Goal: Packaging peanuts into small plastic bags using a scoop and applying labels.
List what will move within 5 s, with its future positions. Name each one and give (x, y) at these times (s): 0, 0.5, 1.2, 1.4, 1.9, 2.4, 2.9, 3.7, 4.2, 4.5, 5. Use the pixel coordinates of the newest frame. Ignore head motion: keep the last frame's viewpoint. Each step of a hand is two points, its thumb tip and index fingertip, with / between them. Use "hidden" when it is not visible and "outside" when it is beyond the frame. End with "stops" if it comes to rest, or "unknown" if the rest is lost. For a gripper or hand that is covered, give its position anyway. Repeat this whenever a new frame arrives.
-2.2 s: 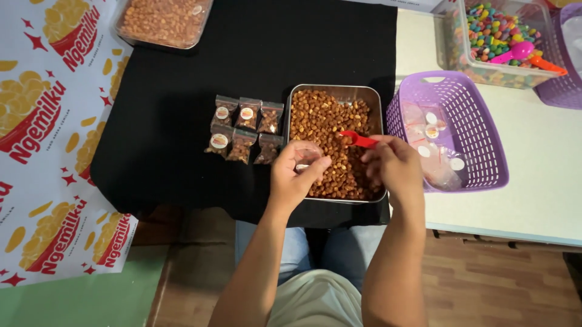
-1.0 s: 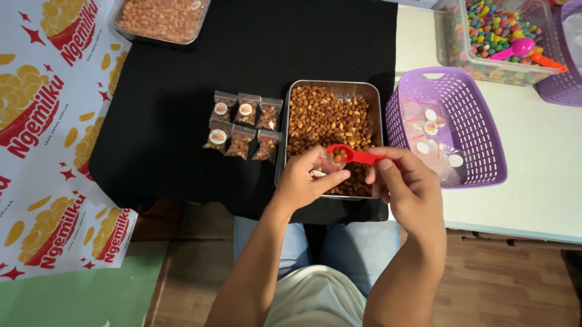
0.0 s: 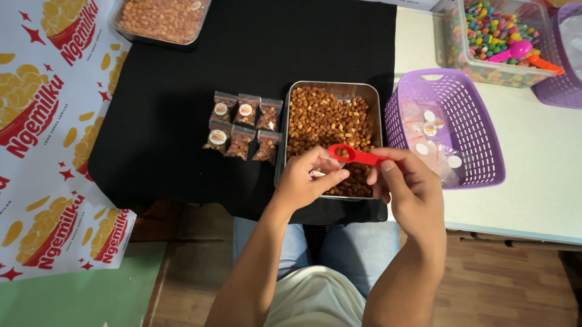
red plastic scoop: (356, 156) (351, 159) (350, 158) (349, 159) (350, 159) (350, 160) (352, 159) (376, 164) stops
small clear plastic bag with round label: (325, 167) (325, 168) (323, 167) (323, 167) (324, 167) (324, 168) (324, 167) (313, 154) (320, 155) (320, 159) (309, 156)
left hand: (346, 176)/(337, 167) (346, 178)/(337, 166) (346, 179)/(337, 165) (345, 179)/(335, 165) (345, 180)/(335, 166) (346, 179)/(337, 165) (346, 178)/(336, 165) (312, 148)/(317, 133) (322, 148)/(328, 140) (325, 149)/(329, 146) (332, 158)/(320, 147)
right hand: (386, 163)/(372, 151) (381, 166)/(365, 155) (379, 165)/(363, 154) (378, 165)/(362, 154) (378, 166)/(363, 155) (378, 167)/(362, 157) (382, 166)/(366, 155) (389, 162)/(381, 156) stops

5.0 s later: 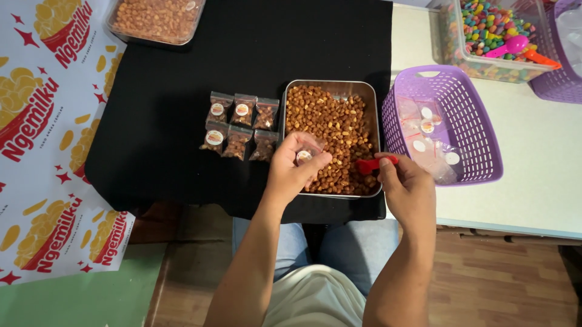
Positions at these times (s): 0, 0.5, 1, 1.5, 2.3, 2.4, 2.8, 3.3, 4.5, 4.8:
red plastic scoop: (375, 163) (367, 163) (377, 150) (371, 155) (374, 155) (370, 156) (359, 155) (366, 152) (359, 154) (359, 154)
small clear plastic bag with round label: (306, 155) (301, 155) (304, 156) (307, 159) (310, 158) (307, 157) (308, 158) (315, 159) (322, 165) (321, 165)
left hand: (329, 157)/(317, 146) (324, 154)/(311, 142) (327, 158)/(314, 139) (335, 162)/(323, 153) (336, 161)/(324, 154) (333, 159)/(322, 152) (335, 160)/(323, 153) (341, 169)/(329, 156) (346, 180)/(332, 167) (346, 179)/(334, 166)
right hand: (387, 161)/(376, 156) (380, 161)/(368, 156) (394, 155)/(381, 146) (387, 155)/(373, 150) (397, 159)/(384, 150) (392, 160)/(379, 152) (378, 156)/(364, 152) (391, 155)/(376, 148) (385, 157)/(370, 148) (385, 157)/(370, 147)

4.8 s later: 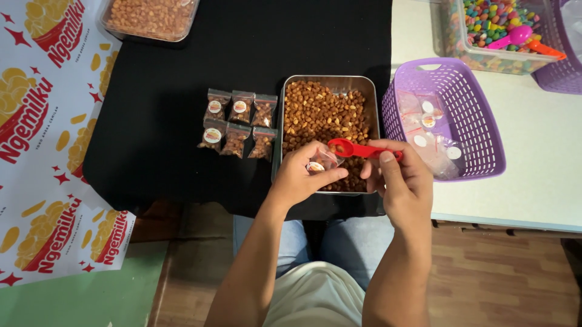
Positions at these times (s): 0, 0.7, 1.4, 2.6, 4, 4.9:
red plastic scoop: (358, 150) (354, 156) (363, 158) (366, 155) (361, 152) (333, 79)
small clear plastic bag with round label: (320, 162) (322, 163) (330, 162) (331, 157) (328, 157) (300, 142)
left hand: (345, 176)/(333, 163) (347, 177)/(333, 164) (345, 176)/(337, 148) (323, 151)/(331, 140) (344, 167)/(340, 146) (309, 140)/(305, 121)
right hand: (384, 152)/(369, 143) (374, 158)/(359, 149) (383, 161)/(369, 153) (390, 161)/(380, 150) (385, 158)/(375, 148) (341, 76)/(333, 74)

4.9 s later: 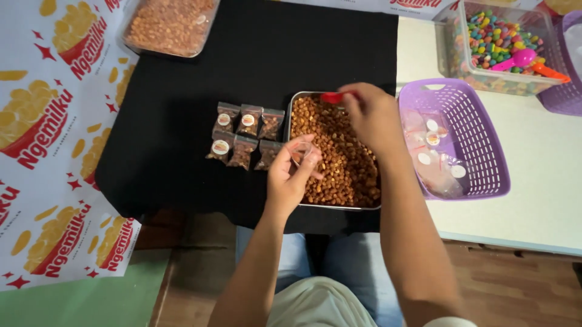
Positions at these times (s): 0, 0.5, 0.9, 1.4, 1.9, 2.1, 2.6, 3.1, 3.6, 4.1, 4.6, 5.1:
red plastic scoop: (338, 97) (327, 118) (346, 98) (347, 103) (350, 108) (354, 96) (338, 104) (348, 103) (358, 118) (336, 104) (342, 108) (351, 130)
small clear plastic bag with round label: (305, 157) (305, 158) (304, 156) (306, 156) (307, 155) (308, 155) (307, 154) (308, 152) (312, 156) (311, 155) (311, 154) (317, 160)
left hand: (314, 155)/(310, 137) (316, 156)/(311, 136) (321, 160)/(312, 136) (321, 161)/(312, 135) (321, 158)/(313, 134) (321, 159)/(313, 134) (321, 158)/(313, 133) (319, 158)/(311, 133) (326, 162)/(315, 135) (324, 160)/(315, 134) (325, 162)/(316, 137) (330, 167)/(323, 143)
right hand: (346, 94)/(339, 92) (332, 114)/(328, 115) (351, 94)/(350, 93) (354, 98)/(348, 102) (364, 96)/(357, 100) (364, 91)/(359, 91) (346, 99)/(342, 99) (367, 96)/(357, 98) (372, 115)/(364, 112) (346, 101)/(340, 103) (361, 106)/(351, 106) (378, 124)/(365, 123)

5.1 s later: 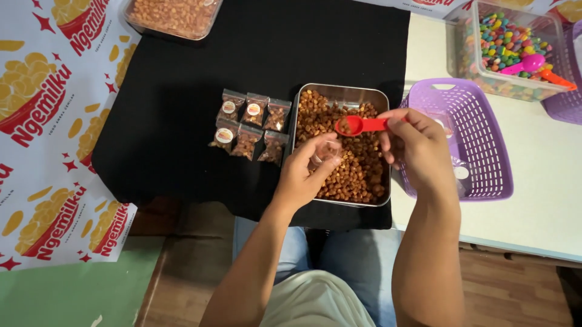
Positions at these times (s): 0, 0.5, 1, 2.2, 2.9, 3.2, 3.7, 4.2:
red plastic scoop: (363, 124) (363, 145) (370, 150) (369, 147) (390, 125) (378, 157) (362, 164) (359, 183)
left hand: (338, 161)/(332, 137) (345, 163)/(338, 138) (348, 169)/(341, 141) (346, 168)/(337, 141) (338, 162)/(334, 137) (330, 153)/(325, 137) stops
right hand: (391, 120)/(378, 118) (386, 139)/(375, 138) (397, 147)/(382, 144) (392, 150)/(378, 142) (421, 130)/(410, 124) (387, 155)/(383, 149) (362, 161)/(360, 161) (363, 184)/(354, 182)

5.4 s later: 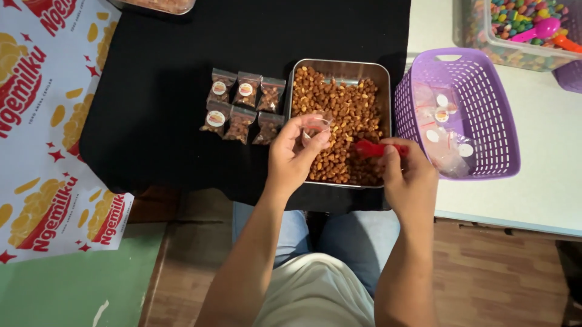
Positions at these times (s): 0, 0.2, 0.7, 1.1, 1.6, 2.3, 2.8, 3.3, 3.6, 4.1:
red plastic scoop: (377, 149) (377, 143) (363, 142) (361, 138) (364, 145) (369, 152) (350, 151) (368, 148) (391, 140) (386, 143)
small clear plastic bag with round label: (314, 132) (314, 132) (315, 131) (315, 131) (315, 131) (316, 131) (317, 130) (318, 131) (334, 146) (335, 149)
left hand: (326, 135)/(321, 116) (325, 133)/(320, 115) (325, 133)/(320, 115) (326, 134)/(320, 116) (327, 134)/(321, 116) (329, 135)/(322, 117) (327, 135)/(322, 116) (331, 137)/(325, 118) (350, 158)/(344, 129) (353, 162)/(347, 132)
right hand: (393, 148)/(383, 142) (390, 145)/(381, 138) (379, 140)/(367, 136) (374, 138)/(362, 134) (381, 144)/(370, 141) (389, 147)/(377, 145) (368, 145)/(357, 146) (392, 144)/(380, 141) (418, 140)/(406, 134) (410, 142)/(398, 135)

